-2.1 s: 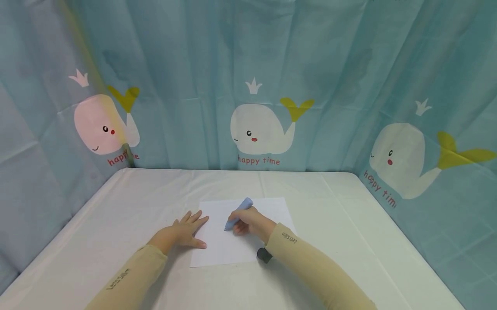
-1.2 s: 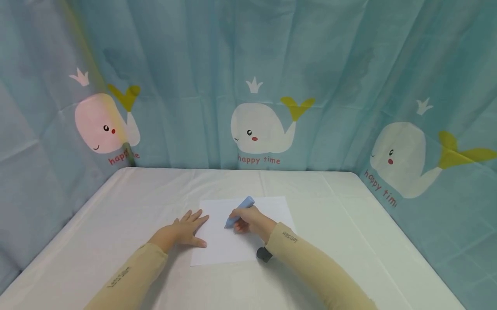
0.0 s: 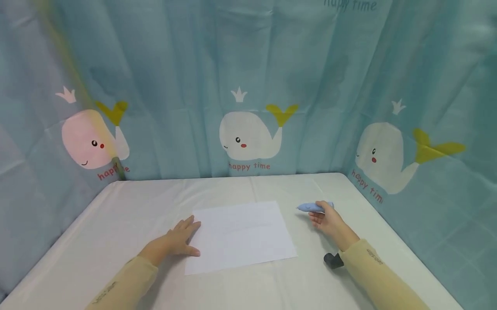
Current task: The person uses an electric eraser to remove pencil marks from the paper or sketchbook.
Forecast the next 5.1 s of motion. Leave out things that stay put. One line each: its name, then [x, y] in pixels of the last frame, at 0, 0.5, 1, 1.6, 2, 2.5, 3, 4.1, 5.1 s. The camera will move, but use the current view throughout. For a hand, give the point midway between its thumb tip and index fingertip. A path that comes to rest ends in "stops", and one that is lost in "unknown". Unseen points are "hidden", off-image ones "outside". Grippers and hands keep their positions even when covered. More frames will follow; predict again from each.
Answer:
light blue electric eraser: [315, 207] [311, 209] [283, 209] [277, 210] [277, 208] [275, 208] [275, 207] [270, 205] [266, 208]
right hand: [312, 207] [302, 208] [270, 214] [265, 216] [265, 215] [263, 214] [262, 213] [258, 213] [254, 215]

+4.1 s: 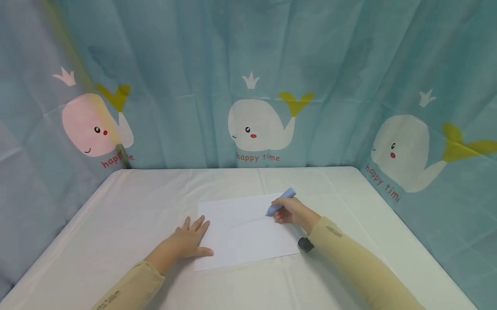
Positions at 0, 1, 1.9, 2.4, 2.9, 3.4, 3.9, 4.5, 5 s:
light blue electric eraser: [281, 201] [277, 204] [276, 205] [276, 204] [274, 205] stops
right hand: [268, 209] [264, 211] [263, 210] [263, 212] [261, 212] stops

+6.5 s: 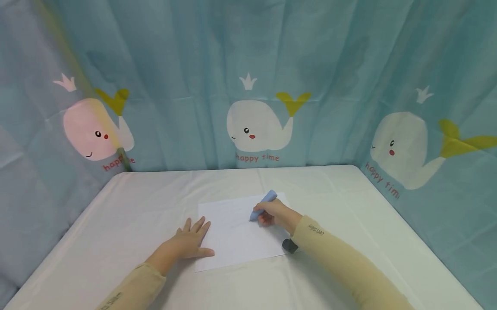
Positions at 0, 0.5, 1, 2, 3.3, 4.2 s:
light blue electric eraser: [263, 206] [261, 205] [260, 206] [257, 208] [276, 204] [291, 203]
right hand: [251, 213] [248, 213] [248, 214] [245, 214] [262, 210] [278, 208]

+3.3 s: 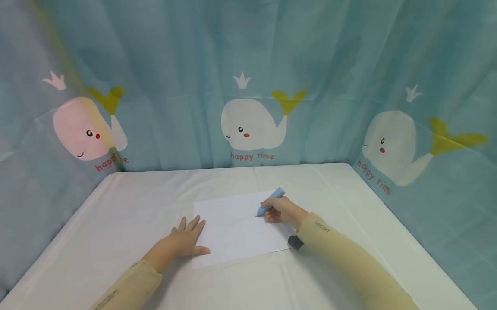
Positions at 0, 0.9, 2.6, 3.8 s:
light blue electric eraser: [271, 201] [286, 201] [276, 200] [319, 202]
right hand: [257, 208] [273, 206] [265, 207] [317, 201]

